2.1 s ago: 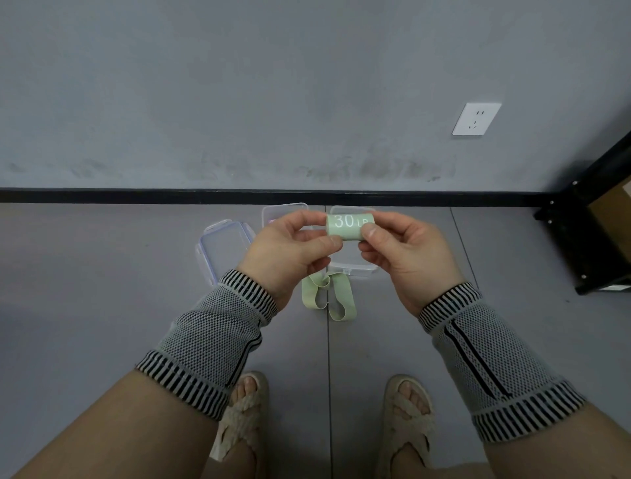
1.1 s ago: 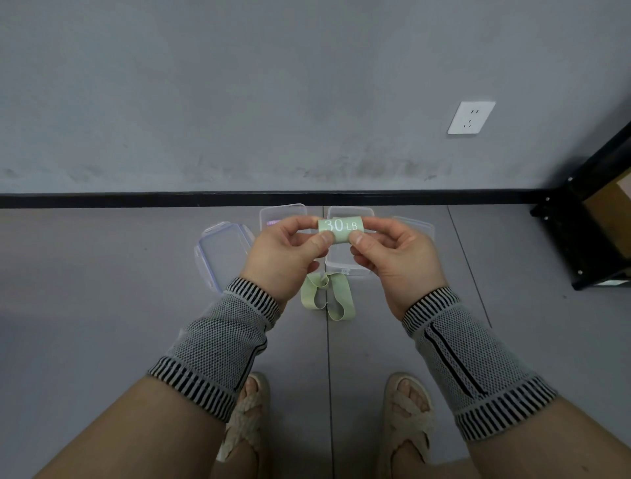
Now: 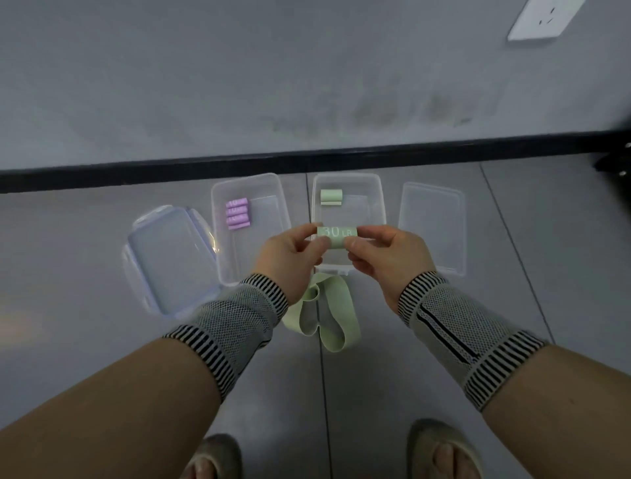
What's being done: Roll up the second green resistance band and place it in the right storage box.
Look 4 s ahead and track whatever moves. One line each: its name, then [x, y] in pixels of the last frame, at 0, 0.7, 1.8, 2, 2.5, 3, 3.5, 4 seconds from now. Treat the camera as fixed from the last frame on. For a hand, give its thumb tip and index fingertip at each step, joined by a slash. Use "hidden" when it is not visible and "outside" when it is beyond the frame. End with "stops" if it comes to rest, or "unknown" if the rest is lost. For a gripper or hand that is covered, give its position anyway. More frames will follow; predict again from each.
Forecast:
green 30 LB resistance band: [337, 236] [341, 203] [328, 208] stops
left hand: [324, 233]/[323, 219] [317, 213]/[316, 187] [318, 222]/[315, 194] stops
right hand: [345, 240]/[353, 228] [346, 206]/[348, 207] [335, 203]/[334, 208] [339, 204]/[338, 213] [332, 204]/[334, 215] [330, 207]/[341, 205] [328, 204]/[334, 202] [331, 206]/[339, 200]

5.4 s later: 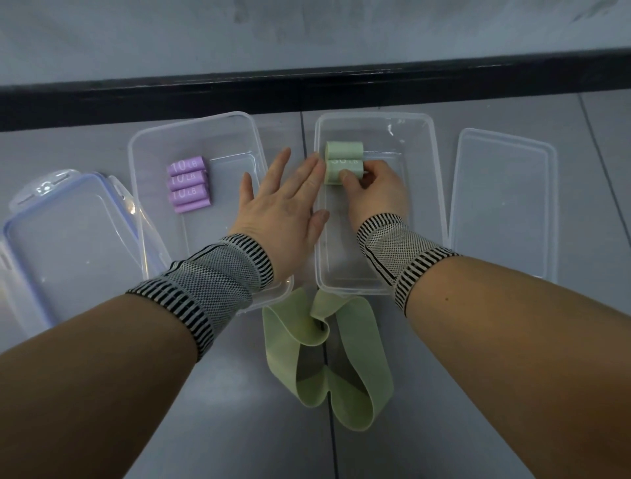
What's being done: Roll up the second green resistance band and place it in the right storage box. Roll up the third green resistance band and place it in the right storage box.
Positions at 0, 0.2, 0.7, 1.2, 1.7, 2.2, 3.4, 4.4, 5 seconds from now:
green 30 LB resistance band: [328, 358] [328, 358] [328, 358] [328, 358] [328, 358] [328, 358] [270, 380] [274, 356] [307, 375]
left hand: [324, 207]/[319, 154] [324, 207]/[319, 155] [325, 206]/[318, 154] [325, 206]/[318, 154] [330, 226]/[320, 168] [279, 401]/[285, 342] [171, 405]/[172, 416] [146, 424]/[162, 401] [198, 394]/[195, 396]
right hand: [342, 167]/[354, 164] [340, 170]/[353, 166] [341, 169]/[350, 170] [343, 167]/[351, 171] [349, 175]/[368, 158] [352, 346]/[349, 322] [372, 368]/[369, 367] [371, 360]/[365, 346] [382, 364]/[377, 363]

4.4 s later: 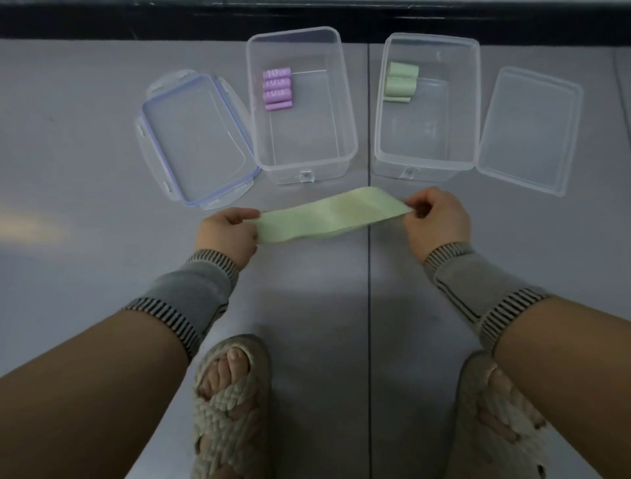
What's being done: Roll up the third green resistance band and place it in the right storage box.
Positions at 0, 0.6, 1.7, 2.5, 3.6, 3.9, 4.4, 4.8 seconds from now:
green 30 LB resistance band: [332, 215] [360, 219] hidden hidden hidden hidden hidden hidden
left hand: [247, 231]/[260, 216] [293, 198]/[292, 198] unknown
right hand: [409, 212]/[405, 203] [421, 197]/[418, 195] unknown

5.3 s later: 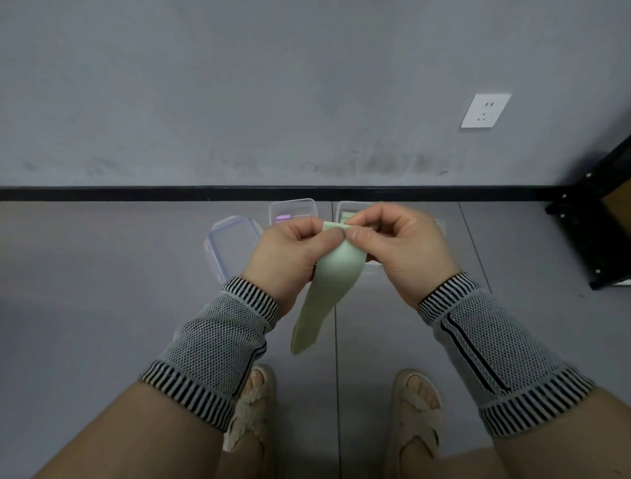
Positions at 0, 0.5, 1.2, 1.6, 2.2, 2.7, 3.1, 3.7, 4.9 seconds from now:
green 30 LB resistance band: [333, 274] [337, 271] [332, 281] [338, 278] [342, 270] [348, 281] [337, 265] [349, 274] [347, 264]
left hand: [339, 231]/[344, 238] [344, 239]/[347, 241] [332, 240]/[344, 248] [337, 233]/[344, 245] [338, 241]/[343, 236] [341, 240]/[345, 230] [339, 234]/[340, 228] [346, 236]/[343, 231] [337, 234]/[344, 219]
right hand: [346, 231]/[346, 229] [345, 236]/[342, 232] [344, 239]/[338, 241] [348, 223]/[341, 238] [345, 240]/[348, 234] [342, 241]/[353, 233] [345, 240]/[344, 225] [348, 233]/[349, 225] [354, 228]/[356, 222]

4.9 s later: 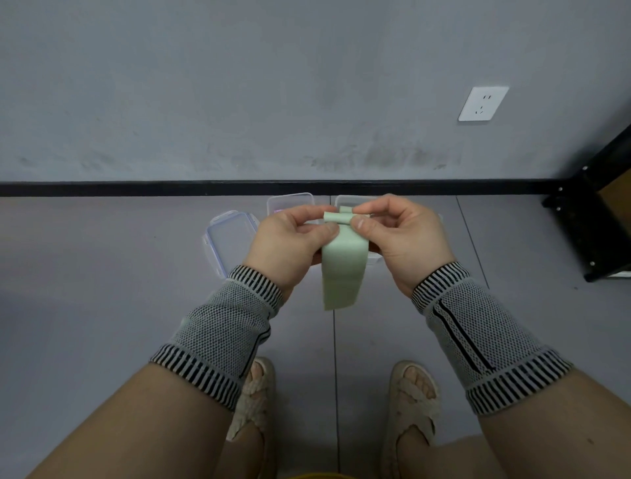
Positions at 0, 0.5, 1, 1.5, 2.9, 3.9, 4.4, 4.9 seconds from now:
green 30 LB resistance band: [344, 257] [345, 253] [338, 261] [343, 256] [339, 249] [328, 268] [336, 249] [323, 244]
left hand: [334, 228]/[341, 213] [339, 228]/[344, 214] [332, 227]/[338, 217] [334, 218]/[340, 216] [329, 226]/[335, 213] [334, 240]/[346, 229] [319, 238]/[327, 215] [335, 225]/[333, 220]
right hand: [351, 222]/[353, 215] [347, 228]/[351, 219] [347, 220]/[344, 217] [348, 225]/[349, 214] [354, 216]/[349, 210] [336, 249]/[340, 242] [357, 236]/[354, 235] [326, 244]/[346, 231]

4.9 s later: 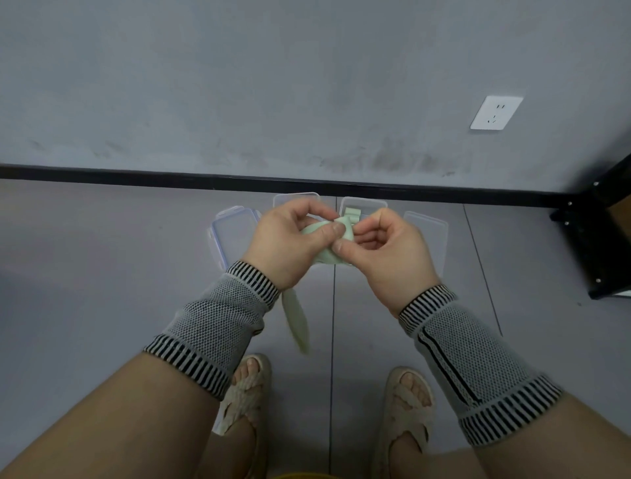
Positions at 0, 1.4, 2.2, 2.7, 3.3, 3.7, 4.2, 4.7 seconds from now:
green 30 LB resistance band: [328, 243] [325, 256] [337, 241] [331, 245] [334, 240] [336, 240] [336, 240] [328, 236]
left hand: [342, 226]/[340, 220] [341, 240]/[325, 218] [355, 231]/[343, 220] [344, 231]/[337, 223] [353, 230]/[338, 223] [347, 227]/[335, 220] [345, 220]/[348, 215] [327, 216]/[331, 214]
right hand: [331, 243]/[352, 232] [327, 277]/[318, 218] [339, 252]/[344, 218] [351, 244]/[340, 205] [335, 246]/[340, 216] [355, 233]/[339, 226] [345, 233]/[351, 229] [338, 255]/[334, 208]

